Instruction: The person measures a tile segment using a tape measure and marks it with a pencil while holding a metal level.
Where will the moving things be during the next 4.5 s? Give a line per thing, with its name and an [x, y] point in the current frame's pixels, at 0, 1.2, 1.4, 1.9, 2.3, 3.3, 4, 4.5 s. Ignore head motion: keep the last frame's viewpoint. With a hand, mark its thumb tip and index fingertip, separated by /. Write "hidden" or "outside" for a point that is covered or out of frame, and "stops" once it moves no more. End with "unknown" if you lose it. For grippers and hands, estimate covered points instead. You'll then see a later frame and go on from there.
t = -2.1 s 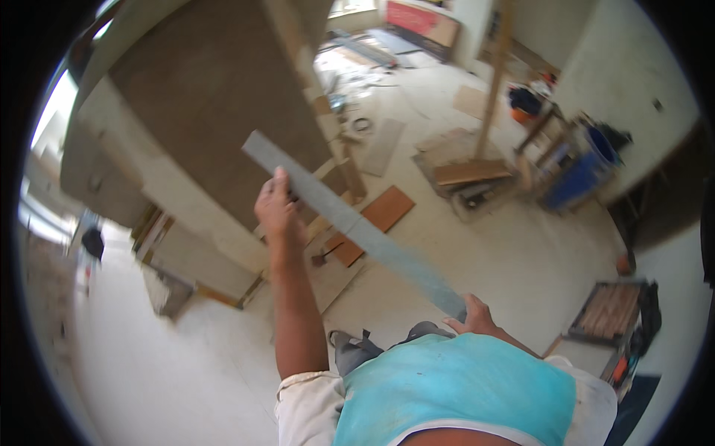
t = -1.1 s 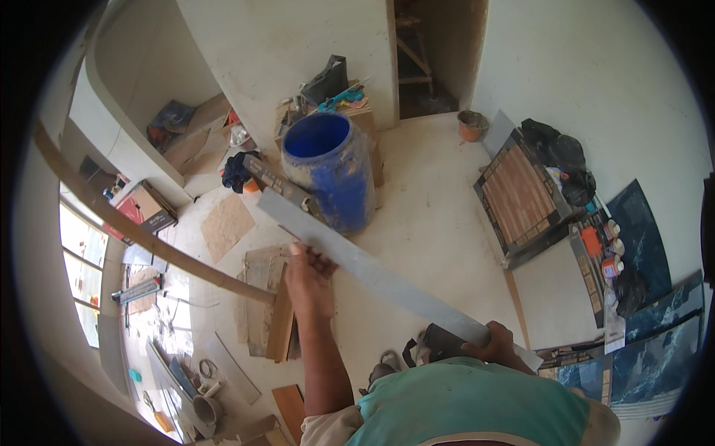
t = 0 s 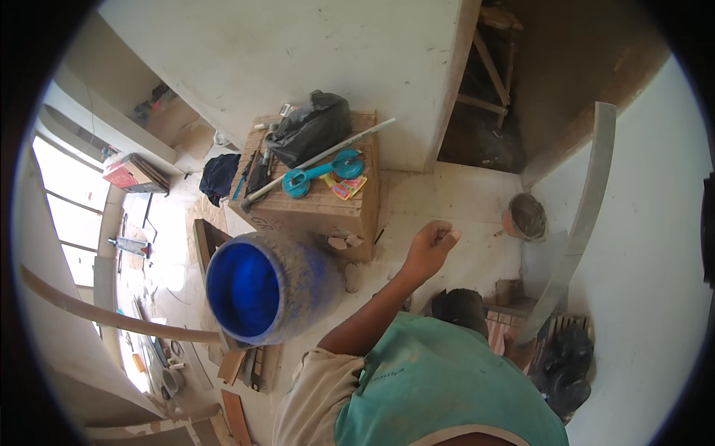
long grey tile strip: [582, 229] [529, 81] [537, 65] [502, 45] [470, 26] [439, 1] outside outside
left hand: [453, 235]/[448, 230] [468, 78]/[436, 76] [474, 77]/[448, 81] [489, 71]/[476, 74] [490, 35]/[480, 32] [479, 47]/[464, 43] [432, 60]/[421, 65] [371, 30]/[362, 35]
right hand: [505, 335]/[528, 330] [538, 133]/[550, 136] [542, 118]/[549, 118] [531, 100]/[535, 94] [517, 73]/[518, 70] [461, 37]/[459, 34] [386, 12]/[387, 8] [364, 16]/[366, 14]

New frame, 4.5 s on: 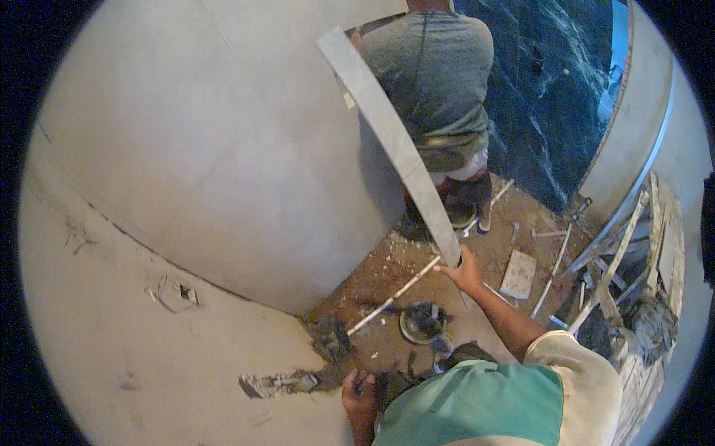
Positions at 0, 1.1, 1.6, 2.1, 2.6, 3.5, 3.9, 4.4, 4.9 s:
long grey tile strip: [411, 173] [363, 129] [353, 113] [345, 104] [331, 109] [335, 107] [347, 107] [362, 104] [364, 103]
left hand: [372, 380]/[357, 372] [271, 84]/[259, 70] [263, 93]/[248, 80] [260, 101]/[244, 88] [259, 102]/[245, 89] [260, 103]/[244, 90] [265, 103]/[248, 90] [272, 103]/[248, 90] [273, 102]/[249, 90]
right hand: [434, 270]/[452, 249] [383, 189]/[398, 182] [375, 166]/[389, 158] [369, 152]/[379, 146] [366, 156]/[378, 147] [365, 152]/[375, 144] [369, 153]/[382, 146] stops

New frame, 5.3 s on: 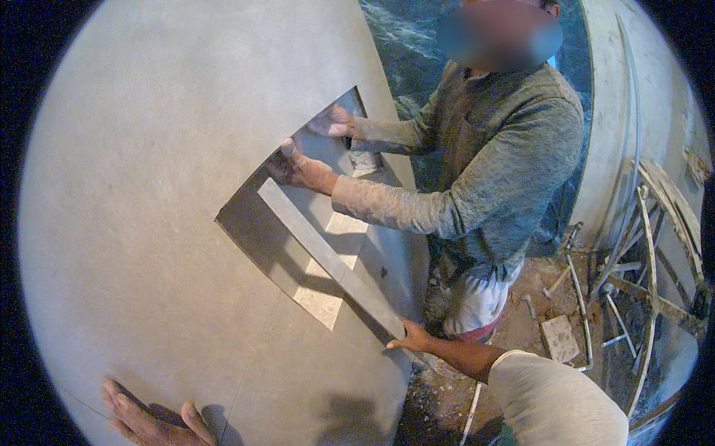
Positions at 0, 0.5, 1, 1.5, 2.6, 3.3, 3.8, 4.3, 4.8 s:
long grey tile strip: [338, 271] [384, 295] [549, 297] hidden hidden hidden hidden hidden hidden
left hand: [195, 401]/[112, 382] [173, 391]/[121, 381] [379, 389]/[337, 395] outside/[579, 438] unknown
right hand: [387, 348]/[392, 321] [437, 381]/[446, 355] [554, 411]/[571, 388] unknown

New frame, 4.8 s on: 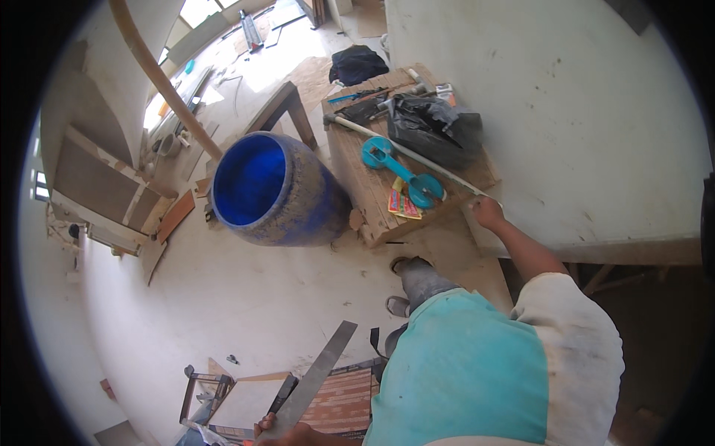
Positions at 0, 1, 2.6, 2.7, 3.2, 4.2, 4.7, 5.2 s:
long grey tile strip: [302, 396] [185, 412] [137, 262] [146, 260] [169, 251] [170, 246] [164, 247] [164, 247]
red and black tape measure: hidden hidden [153, 236] [153, 236] [153, 236] [147, 235] [148, 255] [153, 254]
left hand: [260, 441]/[255, 428] [163, 416]/[159, 395] [114, 284]/[119, 285] [122, 277]/[126, 279] [146, 270]/[148, 270] [149, 267]/[151, 271] [148, 255]/[152, 255] [146, 270]/[147, 270]
right hand: [466, 208]/[470, 208] [181, 348]/[169, 333] [130, 258]/[127, 250] [138, 255]/[136, 247] [164, 246]/[161, 240] [148, 238]/[150, 232] [148, 256]/[152, 255] [154, 258]/[156, 253]

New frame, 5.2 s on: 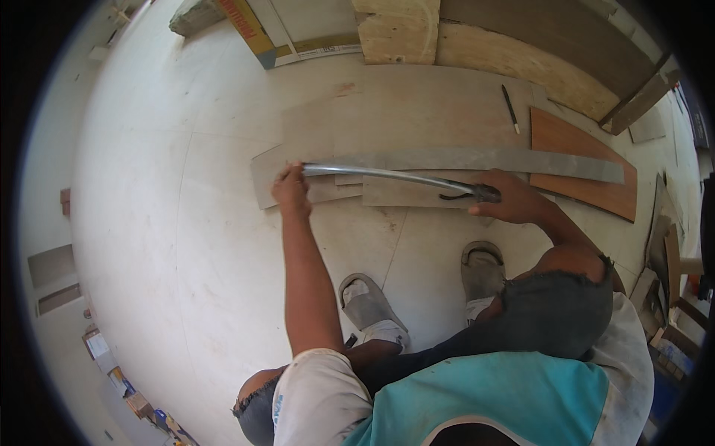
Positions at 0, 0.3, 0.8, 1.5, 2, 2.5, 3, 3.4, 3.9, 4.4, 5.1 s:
red and black tape measure: [485, 194] [489, 197] [497, 167] [561, 172] stops
black pencil with white end: [511, 109] [511, 109] [511, 109] [511, 109] [511, 109] [510, 102] [370, 153] [404, 163] [409, 158] stops
left hand: [304, 160]/[301, 163] [287, 169]/[287, 173] [287, 166]/[290, 173] [282, 167]/[279, 176] [489, 112]/[477, 106] [511, 125]/[510, 114] [384, 148]/[377, 143] [406, 160]/[400, 158] [412, 159]/[402, 155] [414, 160]/[407, 157] [417, 160]/[410, 158]
right hand: [474, 213]/[474, 185] [479, 215]/[478, 184] [486, 184]/[487, 158] [548, 183]/[551, 164] stops

